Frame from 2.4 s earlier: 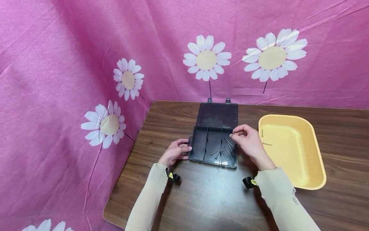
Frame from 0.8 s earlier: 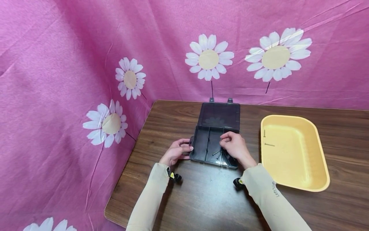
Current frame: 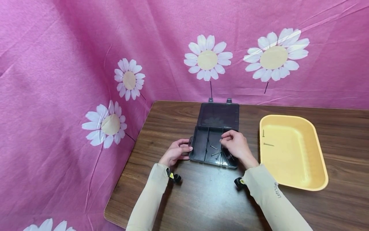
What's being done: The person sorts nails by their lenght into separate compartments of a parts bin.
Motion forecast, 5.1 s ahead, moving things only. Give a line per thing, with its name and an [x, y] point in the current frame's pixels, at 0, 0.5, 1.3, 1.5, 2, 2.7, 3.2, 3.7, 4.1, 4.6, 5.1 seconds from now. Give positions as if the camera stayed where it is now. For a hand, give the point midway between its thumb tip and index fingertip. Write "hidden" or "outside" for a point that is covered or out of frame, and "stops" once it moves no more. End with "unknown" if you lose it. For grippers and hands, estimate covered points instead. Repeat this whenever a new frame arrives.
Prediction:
short metal nail: [269, 144] [269, 144] [269, 144] [269, 144] [269, 144] [269, 144] [269, 144] [267, 144] [268, 142] [270, 138] [271, 134]
right hand: [226, 139] [231, 132] [254, 120] [264, 118] [272, 132] [273, 145] [274, 144] [273, 145] [274, 143] [276, 140] [276, 135]

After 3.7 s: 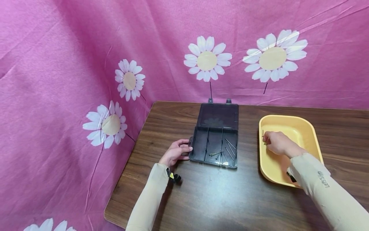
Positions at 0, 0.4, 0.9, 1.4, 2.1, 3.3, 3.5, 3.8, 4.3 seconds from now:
short metal nail: [266, 144] [267, 142] [269, 138] [270, 134] [267, 128] [234, 131] [228, 135] [222, 139] [219, 142]
right hand: [273, 145] [273, 143] [275, 140] [275, 135] [271, 129] [238, 132] [233, 135] [227, 139] [224, 141]

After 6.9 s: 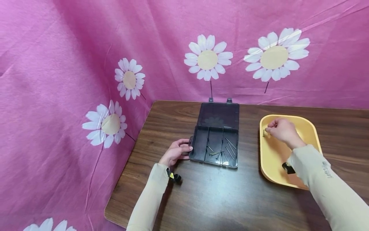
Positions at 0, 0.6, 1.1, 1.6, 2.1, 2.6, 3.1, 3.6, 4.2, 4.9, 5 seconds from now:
short metal nail: [264, 133] [264, 133] [263, 135] [264, 136] [271, 135] [276, 132] [273, 129] [256, 127] [233, 133] [222, 139] [220, 140]
right hand: [273, 129] [271, 132] [272, 136] [272, 137] [278, 133] [283, 131] [280, 127] [262, 125] [239, 132] [227, 139] [226, 139]

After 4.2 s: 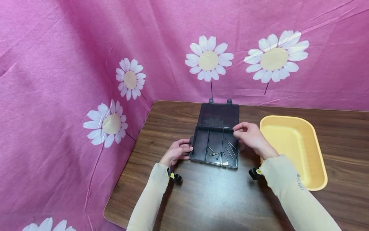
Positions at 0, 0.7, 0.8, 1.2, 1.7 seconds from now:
short metal nail: [234, 133] [222, 139] [221, 140] [218, 140] [216, 146]
right hand: [239, 133] [227, 139] stops

